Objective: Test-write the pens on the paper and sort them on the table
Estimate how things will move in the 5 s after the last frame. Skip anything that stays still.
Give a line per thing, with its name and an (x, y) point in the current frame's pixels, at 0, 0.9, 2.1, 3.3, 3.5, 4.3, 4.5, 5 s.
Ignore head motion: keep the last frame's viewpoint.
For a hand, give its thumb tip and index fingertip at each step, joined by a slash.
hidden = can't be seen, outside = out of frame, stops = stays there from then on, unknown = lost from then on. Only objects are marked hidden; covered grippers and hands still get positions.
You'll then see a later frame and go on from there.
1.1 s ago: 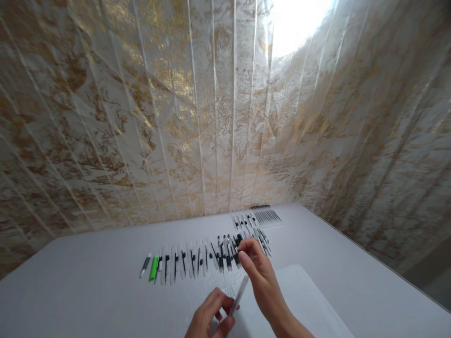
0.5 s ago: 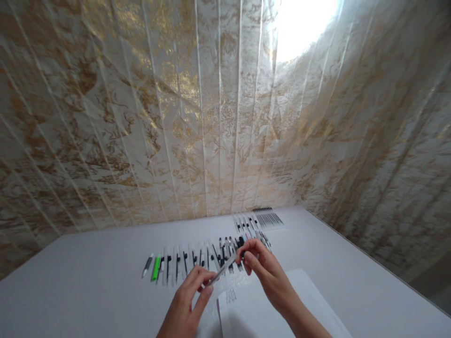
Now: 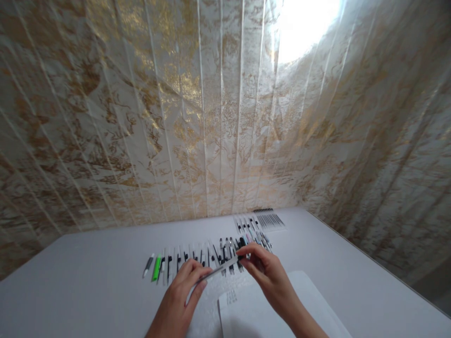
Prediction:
translucent gel pen with black end: (221, 268) (222, 277) (226, 281) (223, 278) (223, 278) (230, 280) (235, 292) (266, 268)
left hand: (205, 281)/(215, 273) (208, 282)/(217, 280) (208, 285)/(216, 292) (209, 283)/(215, 282) (209, 283)/(215, 282) (226, 289)/(231, 291) (228, 287)/(239, 292) (242, 317)/(242, 325)
right hand: (242, 260)/(238, 258) (238, 261)/(247, 283) (239, 277)/(250, 288) (241, 262)/(247, 275) (243, 259)/(251, 280) (238, 260)/(227, 268) (230, 267)/(218, 281) (251, 258)/(238, 269)

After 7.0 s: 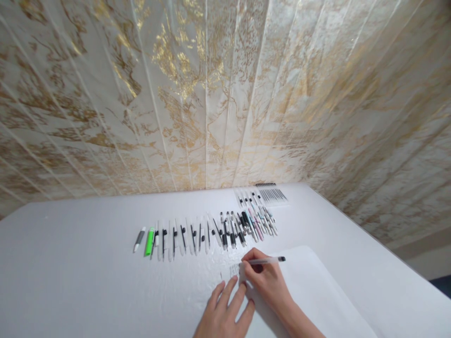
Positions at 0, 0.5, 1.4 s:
left hand: (245, 315)/(251, 302) (246, 318)/(250, 302) (231, 283)/(221, 249)
right hand: (245, 264)/(245, 270) (246, 264)/(247, 270) (246, 277)/(249, 280)

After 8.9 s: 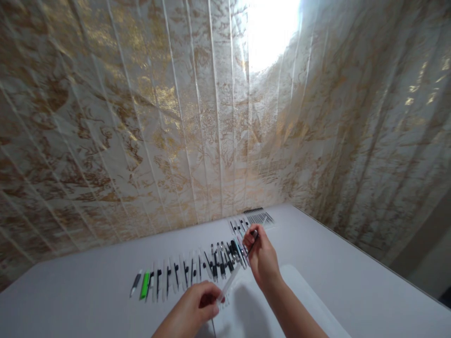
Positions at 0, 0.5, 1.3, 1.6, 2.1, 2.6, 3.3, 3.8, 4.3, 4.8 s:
translucent gel pen with black end: (230, 281) (233, 278) (219, 264) (213, 260) (213, 264) (212, 271) (213, 269) (212, 267) stops
left hand: (217, 317)/(223, 308) (222, 313)/(226, 306) (214, 279)/(216, 287) (204, 275)/(205, 283) (201, 276)/(204, 284) (199, 281)/(205, 285) (200, 277)/(207, 275) (198, 276)/(205, 272) stops
right hand: (259, 224)/(253, 232) (256, 226)/(248, 236) (233, 241)/(231, 242) (230, 244)/(229, 242) (227, 255)/(224, 255) (226, 261)/(228, 267) (226, 251)/(237, 270) (229, 249)/(238, 268) (228, 253)/(234, 263) (227, 253)/(236, 265)

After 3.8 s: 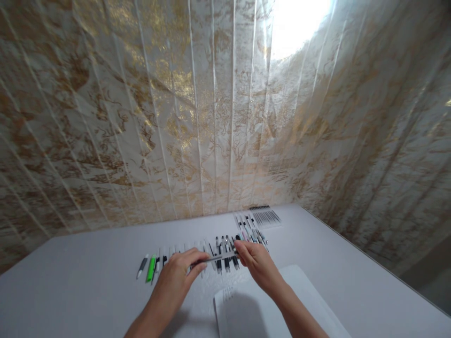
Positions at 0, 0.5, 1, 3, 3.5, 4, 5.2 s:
translucent gel pen with black end: (218, 257) (216, 256) (217, 256) (254, 280) stops
right hand: (236, 241)/(244, 261) (235, 245)/(240, 256) (235, 245)/(243, 258) (237, 286)/(239, 292) (236, 289)/(238, 295) stops

